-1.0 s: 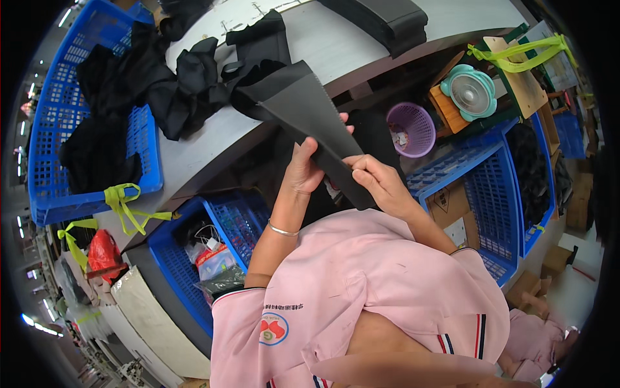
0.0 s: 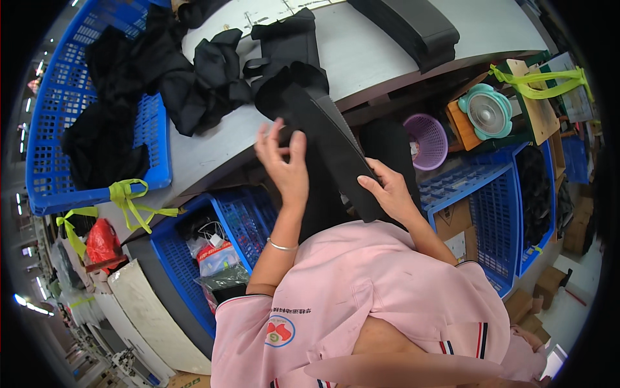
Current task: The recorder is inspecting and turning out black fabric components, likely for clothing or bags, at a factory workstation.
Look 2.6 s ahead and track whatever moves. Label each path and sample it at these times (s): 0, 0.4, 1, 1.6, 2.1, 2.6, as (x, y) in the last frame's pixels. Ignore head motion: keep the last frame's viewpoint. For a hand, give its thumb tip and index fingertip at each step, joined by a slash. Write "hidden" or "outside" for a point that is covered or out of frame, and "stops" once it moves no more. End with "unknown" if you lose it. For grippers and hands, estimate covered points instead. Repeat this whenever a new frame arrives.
black fabric sleeve with loop: (290, 56) (310, 52) (356, 92) (369, 103) (370, 108) (360, 105)
dark gray padding strip: (334, 147) (331, 121) (361, 181) (373, 170) (372, 174) hidden
left hand: (302, 133)/(285, 119) (303, 112)/(314, 93) (352, 174)/(326, 130) (348, 157)/(353, 128) (359, 161)/(359, 135) (343, 158)/(336, 126)
right hand: (359, 180)/(356, 164) (353, 156)/(349, 132) (373, 114)/(370, 104) (391, 123)/(374, 110) (390, 128)/(373, 115) (369, 124)/(366, 110)

